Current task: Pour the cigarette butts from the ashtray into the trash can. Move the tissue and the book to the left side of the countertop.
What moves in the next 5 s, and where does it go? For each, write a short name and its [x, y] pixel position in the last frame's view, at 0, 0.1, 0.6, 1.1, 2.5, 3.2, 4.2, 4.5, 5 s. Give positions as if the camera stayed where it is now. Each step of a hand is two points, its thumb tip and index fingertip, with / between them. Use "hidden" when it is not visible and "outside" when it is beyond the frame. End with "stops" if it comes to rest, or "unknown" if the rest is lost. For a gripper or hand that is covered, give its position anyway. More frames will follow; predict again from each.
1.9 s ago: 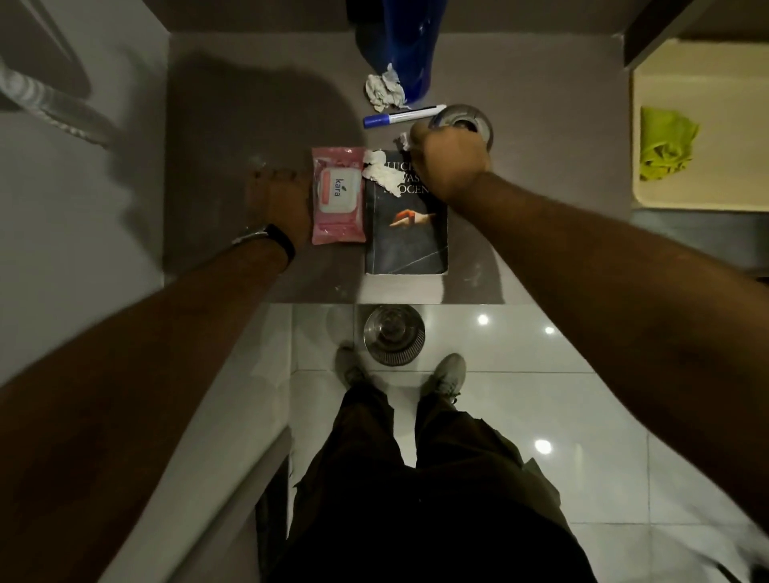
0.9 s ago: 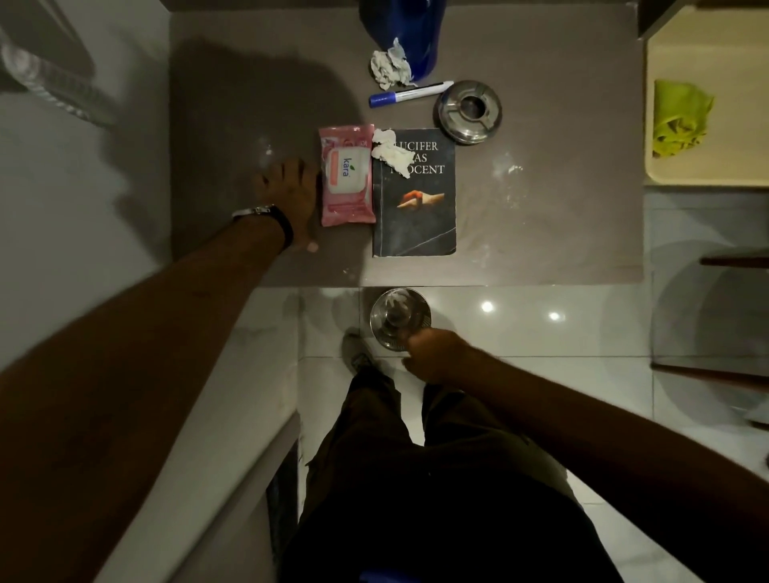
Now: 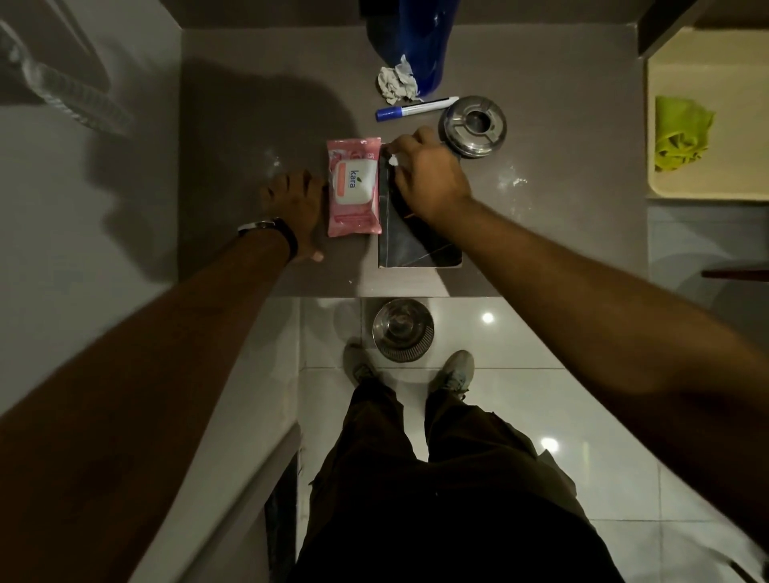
round steel ashtray: [473, 126] [473, 126] [473, 126] [473, 126] [473, 126] [473, 126] [466, 123] [348, 104] [232, 85]
left hand: [319, 263]/[314, 187] [318, 263]/[315, 186] [319, 265]/[314, 185] [318, 264]/[314, 183] [327, 228]/[319, 187] [324, 229]/[317, 189] stops
right hand: [398, 166]/[394, 144] [398, 164]/[395, 140] [398, 344]/[384, 328] [374, 258]/[372, 254] [397, 342]/[389, 326] [460, 212]/[443, 191] [459, 154]/[478, 121] [354, 136]/[356, 106] [244, 96]/[232, 72]

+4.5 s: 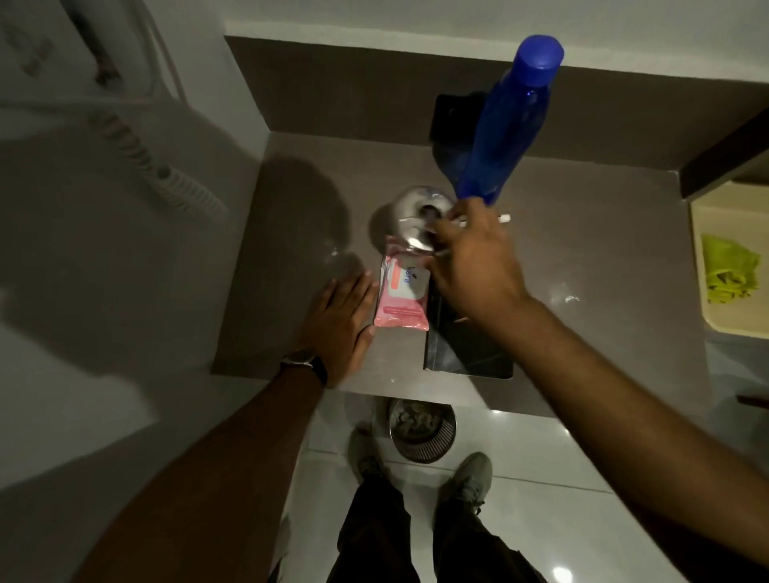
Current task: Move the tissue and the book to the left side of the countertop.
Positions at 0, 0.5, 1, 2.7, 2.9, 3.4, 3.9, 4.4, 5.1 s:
round steel ashtray: [424, 219] [312, 187] stops
pink wet tissue pack: [404, 286] [404, 286] [399, 277] [242, 326] stops
black paperback book: [466, 327] [466, 327] [466, 327] [466, 327] [466, 327] [457, 310] [314, 286] [266, 255] [267, 261]
white marker pen with blue cap: [500, 219] [500, 219] [500, 219] [500, 219] [500, 219] [500, 219] [500, 219] [500, 219] [467, 222]
left hand: [372, 328]/[372, 283] [371, 327]/[372, 282] [372, 323]/[372, 282] [381, 328]/[372, 283] [409, 303]/[396, 290] [419, 307]/[407, 303] [269, 290]/[258, 287] [269, 251]/[232, 238] [350, 351]/[352, 318]
right hand: [425, 247]/[431, 221] [320, 196]/[313, 175] [366, 297]/[392, 244] [405, 291]/[418, 275] [504, 311]/[522, 305] [477, 323]/[492, 321] [343, 301]/[355, 293] [285, 265]/[311, 259] [476, 247]/[478, 214]

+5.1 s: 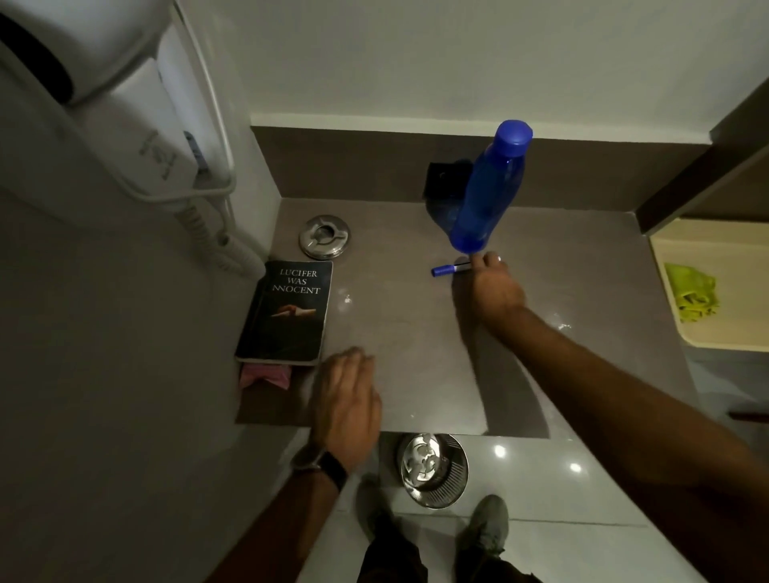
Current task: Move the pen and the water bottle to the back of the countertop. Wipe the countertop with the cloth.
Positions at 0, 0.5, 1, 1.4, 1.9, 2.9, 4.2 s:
white marker pen with blue cap: [465, 266] [403, 242] [336, 208] [322, 206] stops
blue water bottle: [490, 189] [490, 189] [490, 189] [490, 189] [490, 189] [377, 177] [354, 177]
left hand: [372, 389]/[372, 359] [391, 372]/[387, 373] [392, 354]/[384, 362] [393, 357]/[385, 361] [387, 352]/[378, 357] stops
right hand: [475, 287]/[473, 258] [414, 250]/[411, 239] [349, 215]/[347, 203] [332, 204]/[331, 196] [468, 252]/[527, 236] [365, 231]/[380, 206] [681, 285]/[695, 297]

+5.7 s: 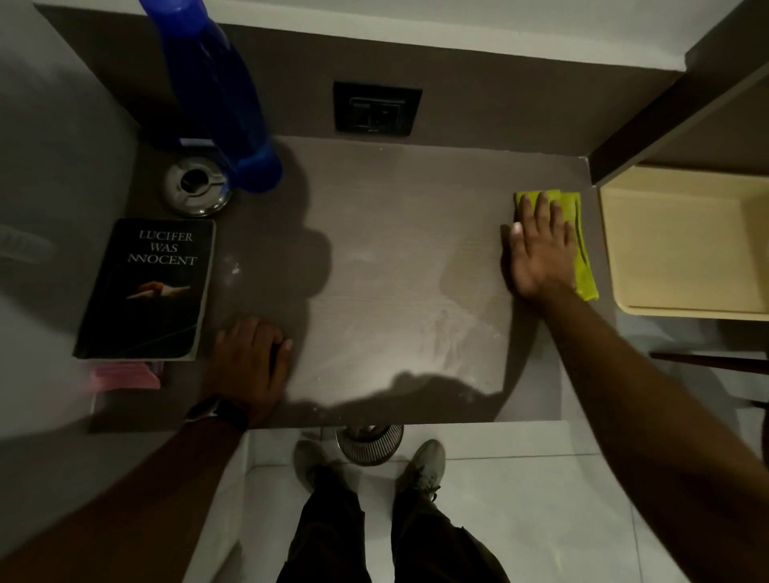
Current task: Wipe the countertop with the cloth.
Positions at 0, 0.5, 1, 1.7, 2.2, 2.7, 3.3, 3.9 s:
yellow-green cloth: [556, 240] [462, 335] [556, 351] [512, 361] [469, 354] [343, 409] [427, 233] [324, 340]
right hand: [516, 226]/[529, 199] [442, 364]/[417, 329] [539, 326]/[572, 313] [509, 374]/[494, 332] [439, 363]/[462, 326] [367, 437]/[321, 419] [404, 236]/[417, 196] [313, 356]/[288, 317]

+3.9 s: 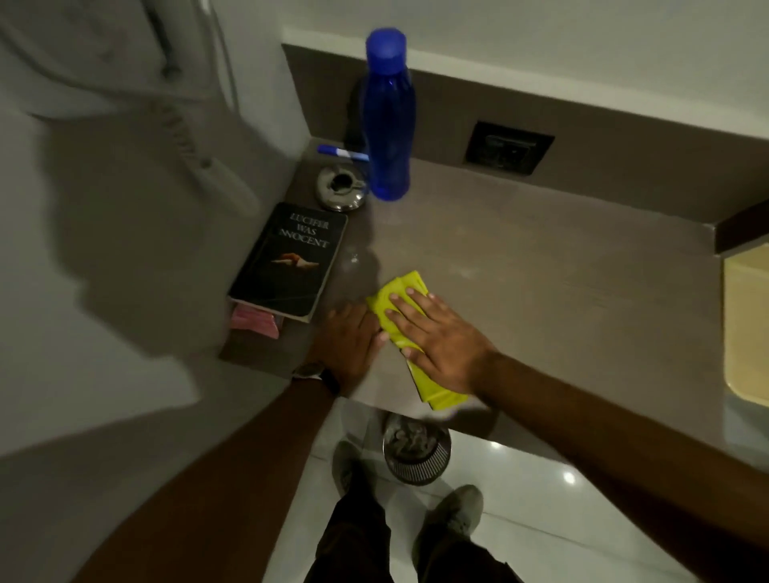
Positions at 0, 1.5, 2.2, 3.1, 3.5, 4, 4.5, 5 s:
yellow-green cloth: [417, 337] [374, 300] [420, 399] [413, 342] [483, 217] [534, 267] [483, 337] [575, 332]
left hand: [381, 331]/[368, 333] [318, 309]/[343, 348] [329, 305]/[338, 343] [336, 313]/[345, 347] [340, 318]/[344, 348] stops
right hand: [405, 348]/[391, 309] [360, 307]/[348, 269] [422, 437]/[393, 407] [417, 354]/[401, 318] [477, 205]/[481, 177] [521, 260]/[552, 238] [488, 351]/[482, 312] [537, 328]/[576, 295]

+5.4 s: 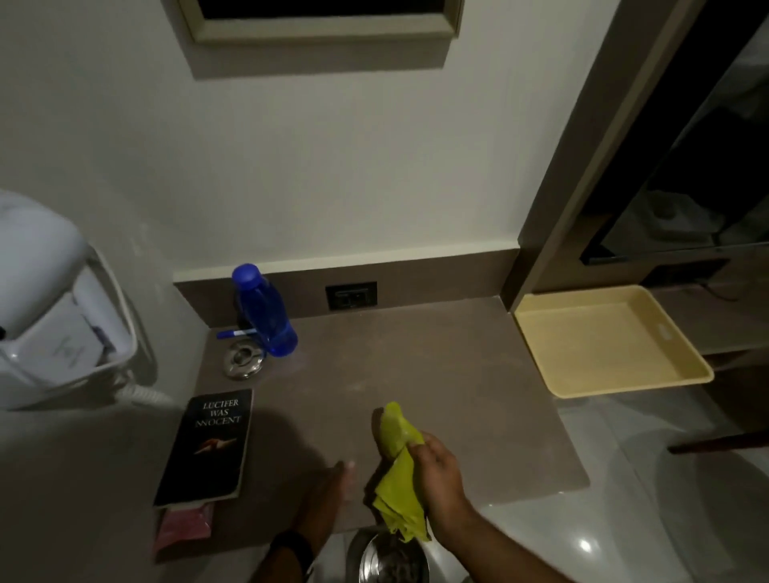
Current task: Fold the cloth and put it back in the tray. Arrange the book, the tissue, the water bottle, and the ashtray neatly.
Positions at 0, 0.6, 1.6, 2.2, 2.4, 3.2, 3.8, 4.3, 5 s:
black paperback book: [208, 446] [208, 446] [208, 446] [208, 446] [208, 446] [208, 446] [213, 445] [214, 440] [369, 426]
yellow-green cloth: [400, 472] [421, 406] [492, 391] [538, 386] [561, 341] [557, 350] stops
left hand: [348, 468]/[354, 469] [421, 386]/[424, 376] [473, 373]/[487, 364] [521, 369]/[532, 364] [533, 320]/[533, 312] [379, 426]/[382, 419] [191, 494]/[176, 497] [191, 469]/[173, 484] [344, 469]/[345, 471]
right hand: [410, 450]/[398, 443] [450, 393]/[445, 395] [543, 373]/[553, 381] [570, 389]/[555, 375] [591, 347]/[576, 333] [557, 368]/[560, 373] [290, 478]/[295, 478] [227, 479]/[230, 467] [410, 473]/[409, 465]

